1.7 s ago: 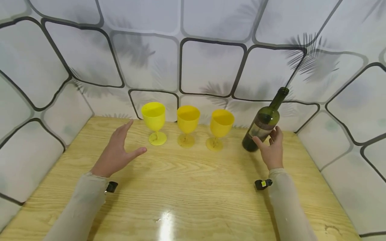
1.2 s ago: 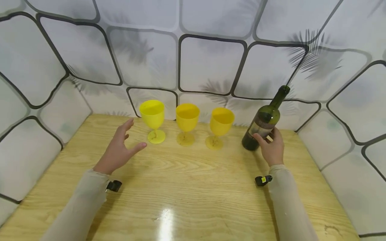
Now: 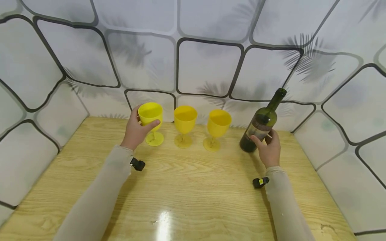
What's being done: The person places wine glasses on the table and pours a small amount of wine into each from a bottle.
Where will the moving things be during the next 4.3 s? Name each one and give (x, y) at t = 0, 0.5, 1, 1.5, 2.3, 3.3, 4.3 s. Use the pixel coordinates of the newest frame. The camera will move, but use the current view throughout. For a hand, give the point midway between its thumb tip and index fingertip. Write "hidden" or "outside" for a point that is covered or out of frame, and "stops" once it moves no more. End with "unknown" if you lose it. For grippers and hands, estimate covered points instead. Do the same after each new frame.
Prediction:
bright yellow plastic wine glass: (152, 123) (157, 133) (166, 143) (180, 151) (186, 155) stops
dark green wine bottle: (261, 124) (261, 124) (262, 124) (261, 124) (260, 127) (259, 133) (257, 138)
left hand: (152, 112) (157, 124) (168, 135) (182, 144) (188, 148) stops
right hand: (259, 131) (260, 131) (260, 131) (260, 130) (259, 134) (259, 138) (257, 141)

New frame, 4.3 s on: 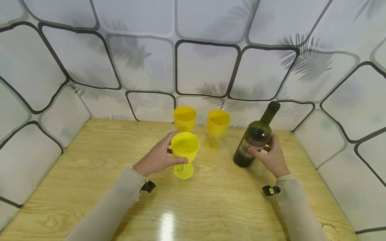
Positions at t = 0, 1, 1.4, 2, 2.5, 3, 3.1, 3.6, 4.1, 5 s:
dark green wine bottle: (255, 137) (249, 140) (247, 142) (244, 144) (244, 144) (244, 144) (244, 144) (244, 145) (245, 145) (249, 142)
right hand: (255, 140) (249, 144) (246, 145) (243, 146) (243, 146) (240, 144) (239, 144) (240, 144) (240, 144) (245, 139)

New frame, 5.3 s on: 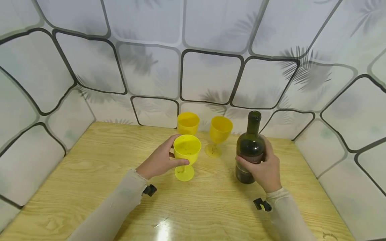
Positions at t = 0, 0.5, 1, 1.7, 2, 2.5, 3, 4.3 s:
dark green wine bottle: (250, 149) (250, 148) (244, 151) (240, 148) (239, 147) stops
right hand: (245, 147) (245, 146) (239, 150) (237, 149) (234, 148) (234, 148) (232, 147) (229, 148)

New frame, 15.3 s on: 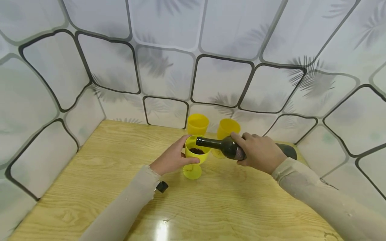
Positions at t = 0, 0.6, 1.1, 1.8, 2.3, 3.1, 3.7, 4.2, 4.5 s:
right hand: (236, 152) (235, 151) (235, 152) (235, 152) (235, 152) (236, 152) (235, 152) (232, 153) (227, 152)

